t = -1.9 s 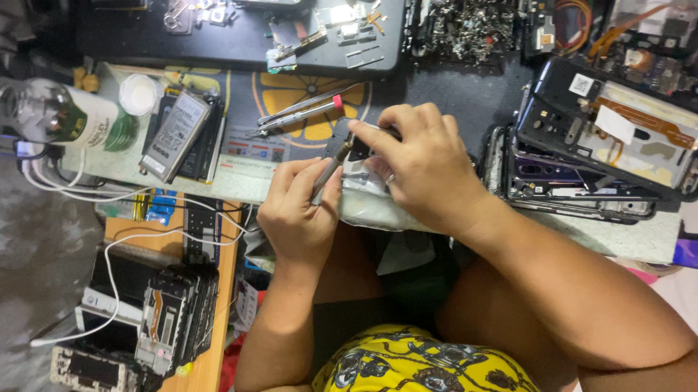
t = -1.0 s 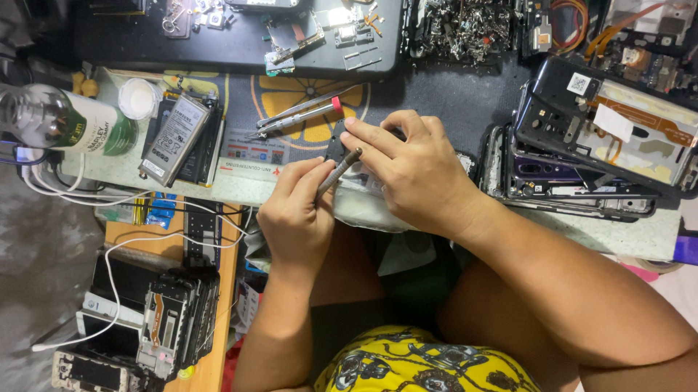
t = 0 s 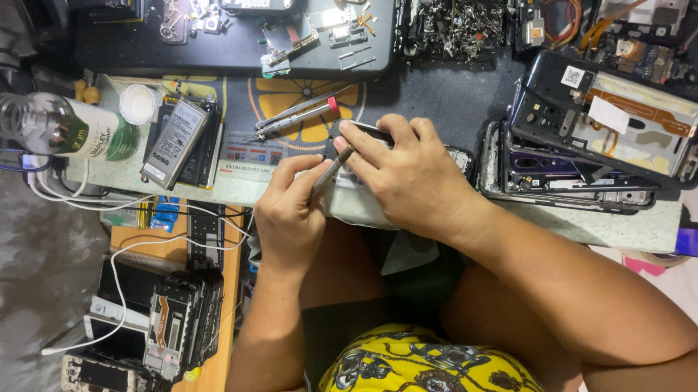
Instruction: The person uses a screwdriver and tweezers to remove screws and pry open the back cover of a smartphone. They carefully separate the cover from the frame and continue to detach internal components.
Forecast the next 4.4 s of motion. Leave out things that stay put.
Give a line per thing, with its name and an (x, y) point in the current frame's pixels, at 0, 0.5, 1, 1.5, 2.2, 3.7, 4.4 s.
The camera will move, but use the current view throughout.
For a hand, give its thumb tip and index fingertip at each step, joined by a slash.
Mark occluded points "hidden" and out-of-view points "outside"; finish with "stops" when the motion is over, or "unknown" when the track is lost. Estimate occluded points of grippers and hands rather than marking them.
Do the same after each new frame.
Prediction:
ribbed metal pen-shaped tool: (329, 174) (343, 176) (316, 167) (305, 156) (322, 143) (339, 143) (340, 142)
left hand: (314, 186)/(326, 159) (325, 180)/(333, 166) (328, 178)/(326, 160) (329, 176)/(321, 158) (328, 166)/(318, 160) (337, 152)/(328, 162) (333, 155)/(330, 159)
right hand: (369, 173)/(344, 139) (375, 179)/(342, 152) (367, 170)/(344, 148) (374, 175)/(348, 153) (376, 242)/(358, 175) (407, 143)/(413, 138) (403, 140)/(404, 140)

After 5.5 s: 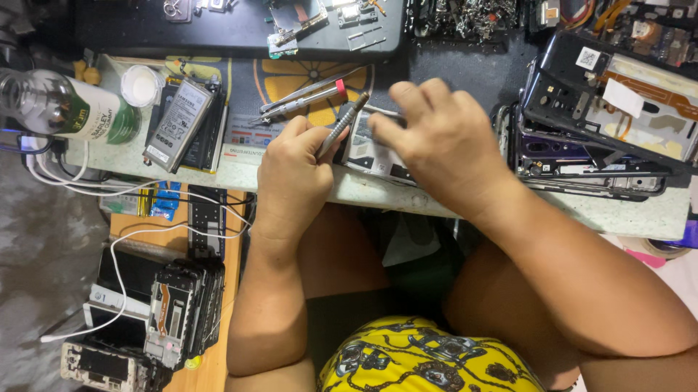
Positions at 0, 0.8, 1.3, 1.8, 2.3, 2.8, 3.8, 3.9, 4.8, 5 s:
opened smartphone frame: (408, 151) (407, 149) (406, 151) (401, 150) (400, 156) (390, 159) (401, 178) (402, 178) (390, 185) (386, 186)
ribbed metal pen-shaped tool: (340, 127) (338, 126) (335, 125) (298, 112) (314, 121) (316, 120) (311, 126) (312, 127) (300, 127) (294, 128)
left hand: (337, 138)/(338, 139) (340, 135)/(336, 140) (335, 144)/(340, 131) (329, 138)/(319, 130) (342, 153)/(331, 130) (329, 150)/(321, 125) (328, 157)/(337, 129) (330, 156)/(338, 128) (331, 151)/(336, 146) (331, 152)/(333, 152)
right hand: (398, 135)/(378, 119) (415, 137)/(421, 134) (414, 148)/(412, 140) (399, 166)/(408, 115) (397, 170)/(395, 117) (387, 175)/(388, 118) (372, 129)/(364, 109) (372, 129)/(364, 109) (354, 139)/(349, 131) (350, 140)/(347, 142)

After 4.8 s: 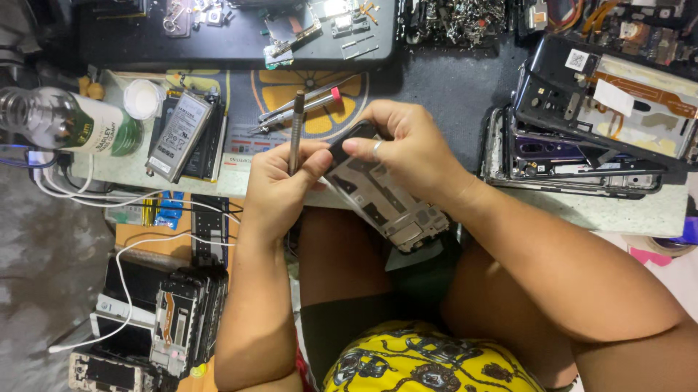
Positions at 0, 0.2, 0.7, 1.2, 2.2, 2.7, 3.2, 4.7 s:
opened smartphone frame: (384, 188) (381, 190) (381, 195) (378, 199) (375, 198) (366, 158) (353, 186) (393, 154)
ribbed metal pen-shaped tool: (296, 135) (290, 136) (293, 147) (294, 147) (289, 150) (253, 150) (245, 276) (321, 146)
left hand: (326, 157)/(331, 152) (326, 158)/(328, 158) (327, 164)/(331, 162) (331, 165)/(331, 161) (333, 170)/(331, 161) (296, 148)/(296, 137) (298, 222)/(298, 224) (318, 158)/(308, 149)
right hand: (347, 145)/(342, 137) (342, 146)/(341, 148) (341, 150)/(340, 149) (348, 146)/(348, 162) (341, 151)/(343, 156) (390, 178)/(387, 137) (397, 175)/(383, 167) (396, 194)/(378, 177)

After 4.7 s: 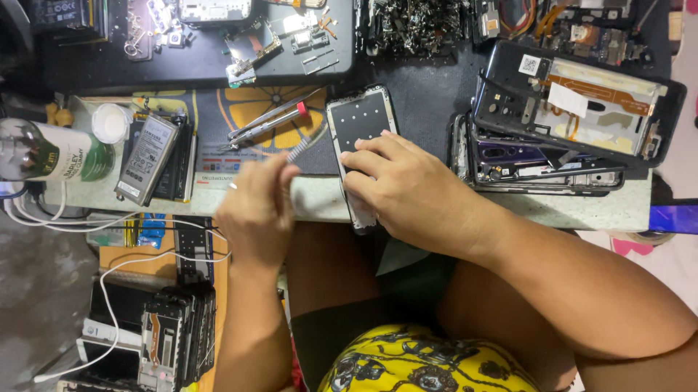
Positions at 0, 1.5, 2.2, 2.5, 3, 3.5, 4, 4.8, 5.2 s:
opened smartphone frame: (366, 158) (366, 156) (366, 155) (366, 157) (369, 159) (368, 161) (373, 166) (373, 169) (380, 176)
ribbed metal pen-shaped tool: (292, 156) (275, 109) (271, 101) (275, 109) (270, 117) stops
slim metal tweezers: (273, 112) hidden (267, 99) (271, 105) (277, 114) (287, 101) (303, 158) (234, 134) (200, 137)
red-capped precision screwdriver: (267, 126) (267, 126) (270, 133) (271, 143) (273, 145) (265, 130) stops
left hand: (293, 167)/(282, 158) (274, 121)/(274, 116) (275, 113)/(273, 103) (276, 112)/(268, 107) (263, 120)/(266, 113) (255, 113)/(255, 114) (289, 167)/(284, 156) (241, 144)/(247, 130) (252, 147)/(248, 140)
right hand: (372, 198)/(353, 182) (360, 214)/(350, 187) (359, 213)/(349, 186) (361, 215)/(349, 188) (339, 215)/(327, 173) (327, 212)/(319, 156) (335, 207)/(329, 157) (360, 261)/(333, 191) (369, 259)/(356, 215)

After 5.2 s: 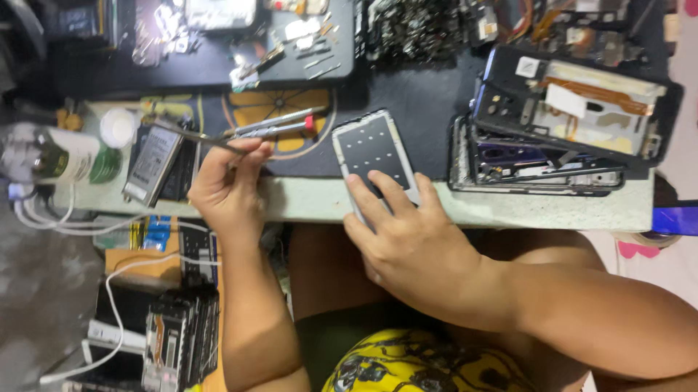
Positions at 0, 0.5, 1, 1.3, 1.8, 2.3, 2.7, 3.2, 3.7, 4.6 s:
opened smartphone frame: (383, 177) (386, 184) (377, 194) (363, 206) (366, 208) (365, 207) (366, 207) (364, 208) (380, 203) (384, 204)
slim metal tweezers: (205, 139) (193, 141) (253, 201) (310, 226) (330, 233) (333, 235) (333, 235) (321, 226) (324, 232) (324, 231)
left hand: (257, 148)/(253, 142) (259, 149)/(256, 142) (306, 170)/(292, 167) (334, 182)/(325, 182) (341, 183)/(336, 174) (344, 186)/(339, 176) (342, 188)/(338, 178) (336, 171)/(333, 173) (351, 180)/(340, 191) (350, 177)/(340, 189)
right hand: (371, 261)/(359, 217) (368, 275)/(346, 208) (356, 215)/(354, 152) (356, 221)/(353, 155) (360, 220)/(354, 156) (361, 220)/(355, 156) (363, 219)/(355, 156) (359, 223)/(355, 158) (361, 155)/(346, 144) (354, 155)/(363, 154)

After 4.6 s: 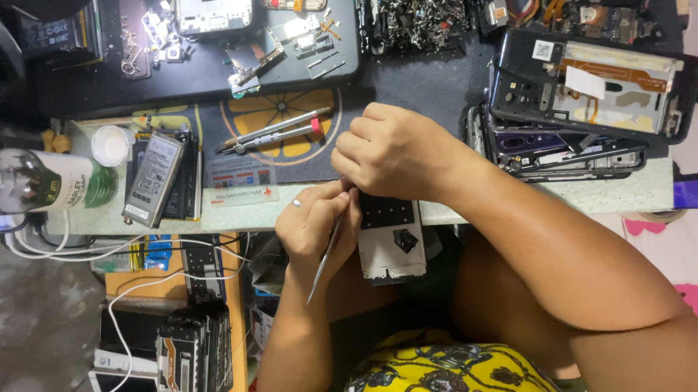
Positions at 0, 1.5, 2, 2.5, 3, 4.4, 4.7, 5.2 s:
slim metal tweezers: (329, 245) (334, 233) (333, 231) (334, 230) (333, 229) (330, 227) (318, 235) (319, 233)
left hand: (352, 187)/(343, 200) (351, 180)/(343, 185) (347, 179)/(339, 185) (345, 181)/(338, 184) (342, 187)/(341, 176) (341, 191)/(341, 183) stops
right hand: (355, 163)/(364, 162) (365, 200)/(353, 143) (359, 176)/(345, 139) (355, 175)/(348, 141) stops

